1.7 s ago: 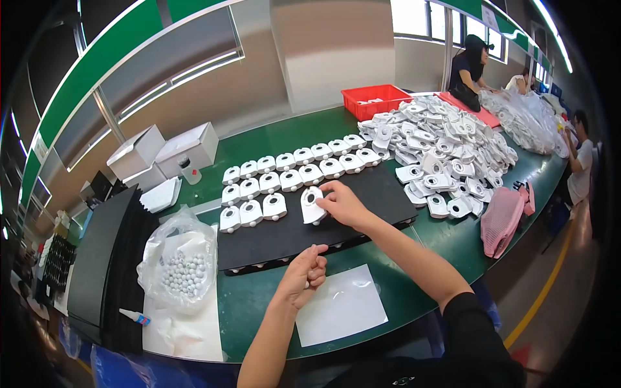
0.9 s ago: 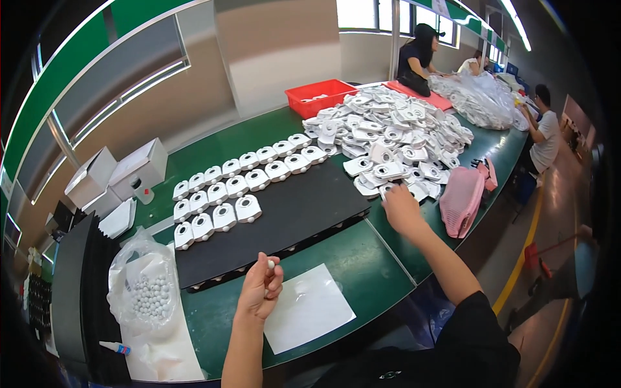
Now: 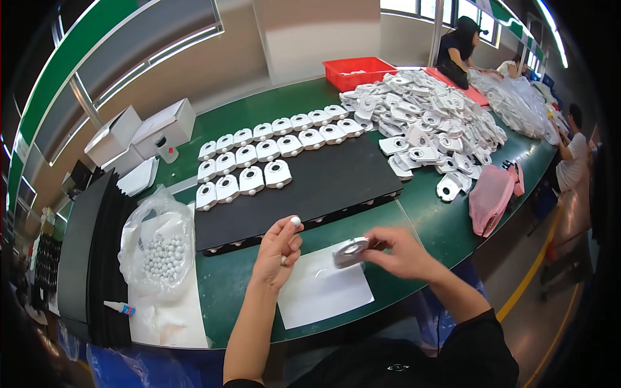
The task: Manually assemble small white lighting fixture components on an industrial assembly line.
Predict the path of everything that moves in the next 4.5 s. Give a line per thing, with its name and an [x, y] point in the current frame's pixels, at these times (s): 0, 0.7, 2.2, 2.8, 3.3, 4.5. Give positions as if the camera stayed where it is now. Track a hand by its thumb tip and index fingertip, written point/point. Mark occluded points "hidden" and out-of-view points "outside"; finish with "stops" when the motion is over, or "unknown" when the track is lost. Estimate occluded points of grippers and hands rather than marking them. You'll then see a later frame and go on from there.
white plastic housing: [350, 252] [319, 270] [337, 229] [326, 174] [318, 168] [301, 168]
small white ball: [283, 260] [283, 260] hidden hidden [276, 250] [288, 233]
left hand: [291, 224]/[295, 221] [294, 227]/[294, 221] [332, 264]/[316, 251] [273, 222]/[284, 220] [267, 225]/[278, 223] [276, 220]/[288, 228]
right hand: [367, 256]/[364, 249] [336, 273]/[332, 263] [338, 243]/[328, 224] [325, 170]/[329, 160] [311, 203]/[316, 177] [446, 197]/[441, 181]

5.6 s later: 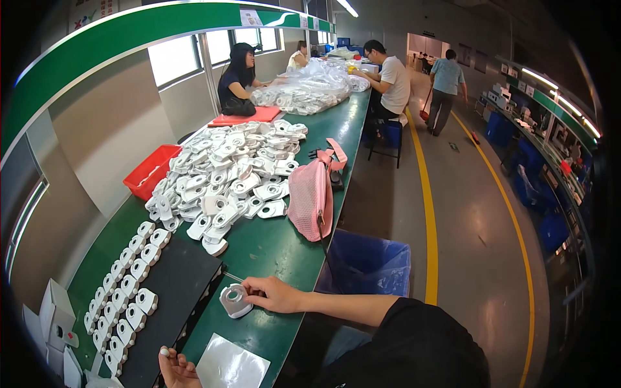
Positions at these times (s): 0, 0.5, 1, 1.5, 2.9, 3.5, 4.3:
white plastic housing: [236, 300] [237, 301] [213, 360] [217, 363] [209, 327] [167, 287] [156, 285]
small white ball: [165, 351] [175, 352] [155, 354] [159, 352] [196, 351] [177, 304] [161, 293]
left hand: [162, 359]/[166, 348] [174, 357]/[167, 345] [160, 357]/[159, 348] [164, 355]/[160, 348] [205, 353]/[199, 345] [194, 348]/[171, 339] [183, 350]/[170, 343]
right hand: [247, 300]/[244, 293] [249, 302]/[248, 297] [225, 355]/[219, 350] [227, 359]/[221, 354] [215, 329]/[206, 324] [174, 283]/[170, 271] [223, 246]/[218, 234]

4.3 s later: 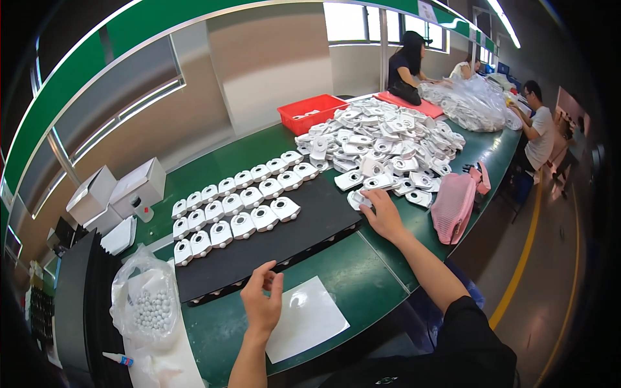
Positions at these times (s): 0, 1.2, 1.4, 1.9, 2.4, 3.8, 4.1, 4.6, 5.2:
white plastic housing: [362, 198] [391, 221] [386, 230] [378, 237] [355, 262] [294, 314] [316, 279] [321, 269] [314, 272]
small white ball: hidden hidden hidden hidden [267, 281] [268, 270] [278, 274] [297, 285] [298, 291]
handful of small white balls: hidden hidden hidden hidden [258, 304] [264, 299] [272, 304] [278, 291] [278, 294]
left hand: [281, 276]/[273, 264] [161, 301]/[148, 297] [159, 302]/[154, 302] [129, 291]/[139, 293] [256, 272]/[268, 282] [262, 272]/[268, 262] [273, 275]/[280, 271] [298, 291]/[295, 283] [304, 297]/[292, 294]
right hand: [365, 207]/[366, 194] [397, 234]/[404, 220] [392, 241]/[398, 228] [385, 245]/[390, 236] [365, 269]/[364, 253] [311, 308]/[303, 302] [320, 283]/[316, 277] [327, 273]/[319, 266] [321, 278]/[313, 267]

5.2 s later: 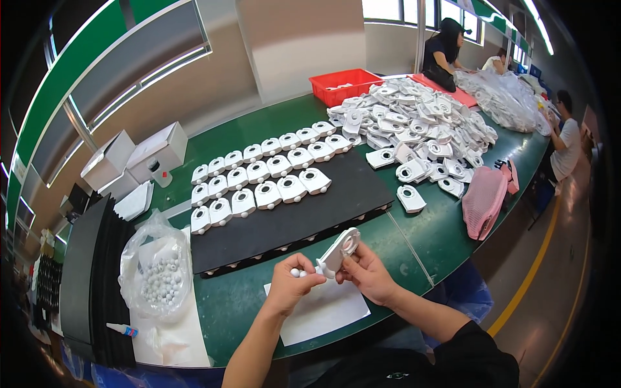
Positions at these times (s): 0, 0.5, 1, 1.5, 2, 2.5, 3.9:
white plastic housing: [339, 252] [341, 170] [336, 173] stops
white plastic housing: [410, 199] [410, 199] [412, 205] [414, 212] [411, 244] [320, 279] [351, 252]
small white ball: [319, 271] [333, 226] [344, 183] stops
small white ball: hidden hidden hidden hidden [295, 252] [290, 244] [311, 254]
handful of small white balls: [298, 273] [290, 271] [290, 275] [286, 279] [288, 281] [281, 274] [287, 269]
left hand: [325, 278]/[312, 273] [306, 264]/[301, 257] [289, 249]/[299, 253] [292, 253]/[301, 257] [294, 255]/[296, 247] [279, 246]/[288, 246] [305, 259]/[305, 252]
right hand: [345, 259]/[337, 246] [352, 173]/[352, 163] [359, 165]/[357, 158] [422, 223]/[430, 222] [417, 245]/[419, 236] [334, 280]/[330, 275] [351, 257]/[350, 248]

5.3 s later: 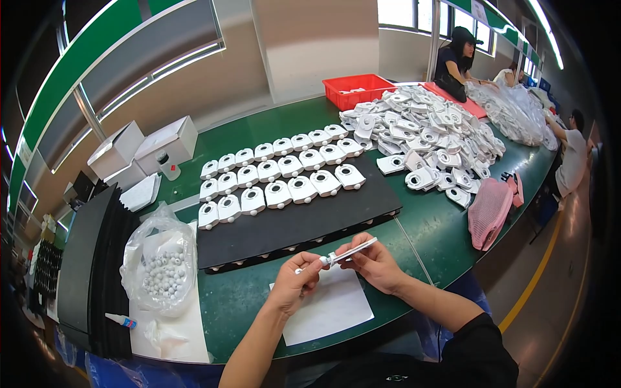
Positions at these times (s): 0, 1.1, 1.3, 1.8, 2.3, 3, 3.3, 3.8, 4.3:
white plastic housing: [353, 250] [378, 153] [368, 168] stops
white plastic housing: [392, 164] hidden hidden [385, 165] [401, 159] [330, 273] [322, 285] [320, 292] [351, 252]
small white ball: [324, 260] hidden hidden [375, 180] stops
small white ball: hidden hidden hidden hidden [287, 260] [287, 242] [292, 242] [297, 243] [311, 255]
handful of small white balls: [299, 272] [284, 273] [285, 273] [285, 271] [284, 277] [282, 268] [284, 272] [285, 276] [294, 266]
left hand: [320, 261]/[321, 263] [284, 245]/[295, 257] [283, 250]/[292, 254] [286, 249]/[292, 250] [277, 246]/[295, 254] [281, 244]/[289, 242] [285, 245]/[292, 238] [292, 249]/[293, 240] [312, 260]/[312, 248]
right hand: [354, 254]/[354, 249] [383, 154]/[384, 145] [373, 162]/[372, 159] [393, 167]/[387, 159] [420, 167]/[417, 162] [345, 277]/[340, 270] [335, 286]/[333, 280] [336, 289]/[330, 283] [354, 256]/[347, 249]

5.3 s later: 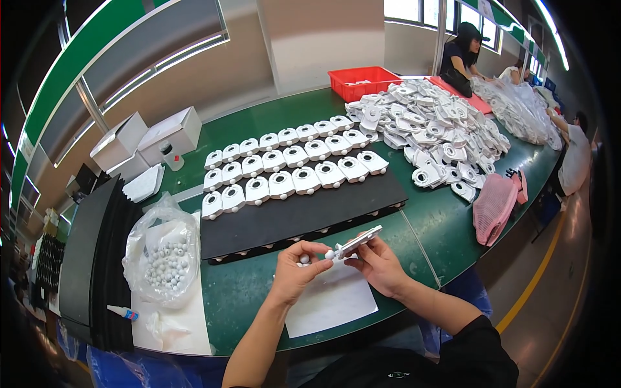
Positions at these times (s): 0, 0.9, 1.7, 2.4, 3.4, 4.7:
white plastic housing: [357, 242] [253, 207] [213, 238] stops
white plastic housing: [426, 176] [426, 176] [426, 176] [428, 199] [343, 275] [357, 242]
small white ball: [330, 255] hidden [213, 254] stops
small white ball: hidden hidden hidden [305, 260] [304, 236] [321, 246]
handful of small white balls: [304, 261] hidden [291, 270] [299, 270] [293, 269] [302, 257]
left hand: [333, 263]/[327, 251] [320, 243]/[313, 240] [301, 254]/[304, 241] [306, 241]/[313, 242] [301, 240]/[303, 231] [318, 247]/[322, 241]
right hand: [363, 244]/[355, 238] [268, 209]/[264, 191] [287, 213]/[279, 197] [433, 196]/[426, 191] [361, 270]/[356, 265] [357, 250]/[350, 241]

